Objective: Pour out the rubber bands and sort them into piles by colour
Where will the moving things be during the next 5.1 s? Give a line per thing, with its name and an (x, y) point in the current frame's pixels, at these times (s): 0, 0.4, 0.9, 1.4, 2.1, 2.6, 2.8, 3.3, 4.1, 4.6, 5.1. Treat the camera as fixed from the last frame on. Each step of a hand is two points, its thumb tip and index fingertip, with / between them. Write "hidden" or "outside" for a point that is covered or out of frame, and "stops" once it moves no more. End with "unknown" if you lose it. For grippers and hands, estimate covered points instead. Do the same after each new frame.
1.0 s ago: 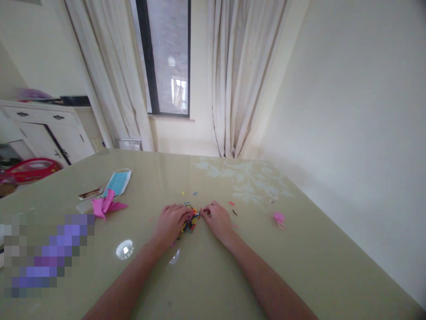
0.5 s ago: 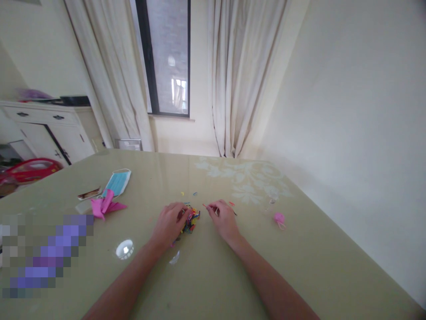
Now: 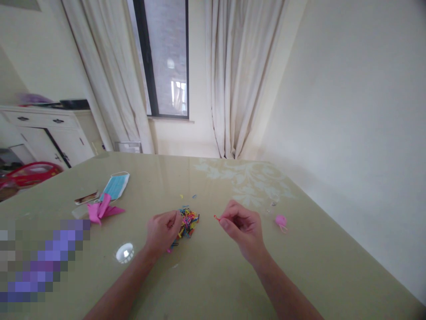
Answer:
red rubber band: (217, 218) (226, 220) (242, 194) (238, 193) (233, 205) stops
left hand: (180, 213)/(170, 229) (181, 213)/(171, 230) (181, 214)/(172, 230) (180, 213)/(171, 230) (178, 211)/(170, 230) (183, 213)/(177, 232) (183, 213)/(178, 232) (183, 213)/(178, 232) (194, 221)/(198, 221) (189, 217)/(193, 217) (190, 217)/(191, 218)
right hand: (221, 219)/(221, 223) (228, 220)/(228, 223) (246, 194)/(244, 201) (242, 194)/(240, 199) (236, 203)/(235, 206) (209, 213)/(203, 210) (203, 219)/(198, 217) (204, 220)/(203, 221) (200, 221)/(198, 222) (201, 219)/(200, 221) (205, 216)/(203, 220)

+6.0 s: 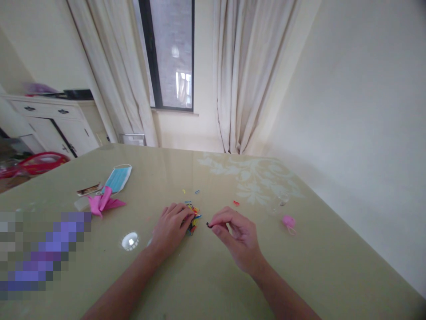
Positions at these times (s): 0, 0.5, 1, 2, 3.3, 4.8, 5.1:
black rubber band: (209, 226) (244, 205) (241, 213) stops
blue rubber band: hidden hidden hidden (199, 216) (204, 218) (245, 202) (244, 240)
left hand: (192, 215)/(194, 216) (194, 217)/(196, 218) (191, 215)/(193, 216) (193, 215)/(195, 215) (200, 218)/(202, 216) (186, 206)/(183, 210) (188, 208)/(185, 212)
right hand: (214, 225)/(210, 226) (249, 205)/(247, 208) (244, 212)/(241, 215) (203, 216)/(202, 218) (209, 218)/(207, 219) (248, 201)/(246, 204) (245, 236)/(244, 238)

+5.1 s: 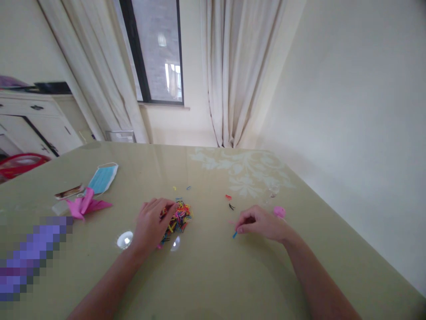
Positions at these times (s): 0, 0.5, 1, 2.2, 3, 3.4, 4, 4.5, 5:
blue rubber band: (235, 234) (236, 243) hidden (234, 244) stops
yellow rubber band: hidden hidden hidden (214, 241) (228, 190) (229, 189) hidden hidden hidden
pink rubber band: hidden hidden hidden hidden hidden hidden hidden (194, 219) (223, 208)
left hand: (178, 205)/(175, 209) (179, 206)/(176, 211) (181, 207)/(173, 222) (183, 211)/(180, 224) (183, 210)/(178, 225) stops
right hand: (236, 229)/(236, 231) (238, 240)/(235, 240) (205, 222)/(205, 220) (224, 236)/(219, 239) (229, 186)/(228, 190) (232, 187)/(231, 191) (193, 222)/(192, 223) (196, 219)/(195, 221) (220, 211)/(223, 215)

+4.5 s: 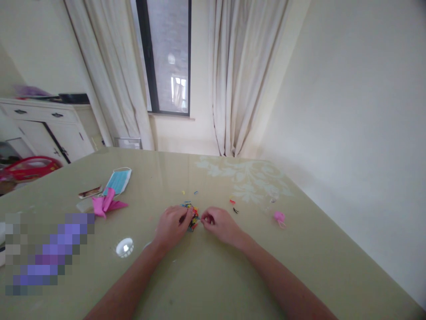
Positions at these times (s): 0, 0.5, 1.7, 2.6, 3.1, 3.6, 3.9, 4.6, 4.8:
pink rubber band: (202, 220) (230, 208) (236, 224) hidden hidden hidden hidden (236, 225) (236, 225)
red-orange rubber band: hidden hidden hidden (199, 219) (226, 216) (230, 221) (233, 222) (232, 200) (231, 201)
right hand: (203, 221)/(203, 222) (228, 211)/(230, 215) (238, 224)/(238, 226) (202, 221)/(202, 222) (226, 223)/(228, 219) (230, 224)/(231, 221) (234, 224)/(235, 222) (234, 200)/(231, 202) (233, 200)/(230, 201)

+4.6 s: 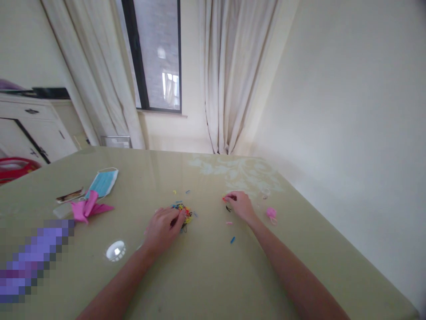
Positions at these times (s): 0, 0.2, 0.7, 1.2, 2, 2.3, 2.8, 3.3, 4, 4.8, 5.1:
blue rubber band: (195, 214) (195, 214) (195, 214) (203, 209) (233, 235) (232, 240) hidden hidden hidden (232, 239) (232, 239)
black rubber band: hidden hidden hidden hidden hidden hidden hidden (193, 223) (221, 223) (231, 208) (230, 208)
right hand: (227, 198)/(224, 200) (226, 198)/(223, 199) (199, 215)/(198, 217) (208, 210)/(211, 211) (236, 233)/(234, 237) (238, 240)/(234, 244) (198, 233)/(197, 233) (196, 226)/(195, 227) (220, 231)/(227, 229) (232, 211)/(233, 211) (233, 209)/(230, 211)

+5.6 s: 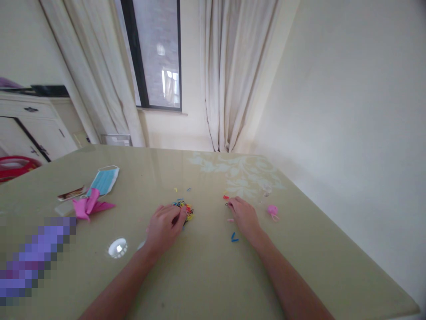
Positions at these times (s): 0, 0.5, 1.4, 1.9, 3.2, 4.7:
yellow rubber band: hidden hidden (193, 214) (195, 212) (204, 207) hidden
left hand: (185, 209)/(180, 224) (184, 208)/(179, 222) (190, 212)/(191, 212) (191, 213)/(194, 212) (190, 210)/(191, 210) (187, 209)/(189, 209)
right hand: (229, 206)/(227, 207) (219, 209)/(216, 211) (198, 217)/(195, 217) (197, 212)/(196, 212) (207, 204)/(207, 203) (221, 191)/(218, 191)

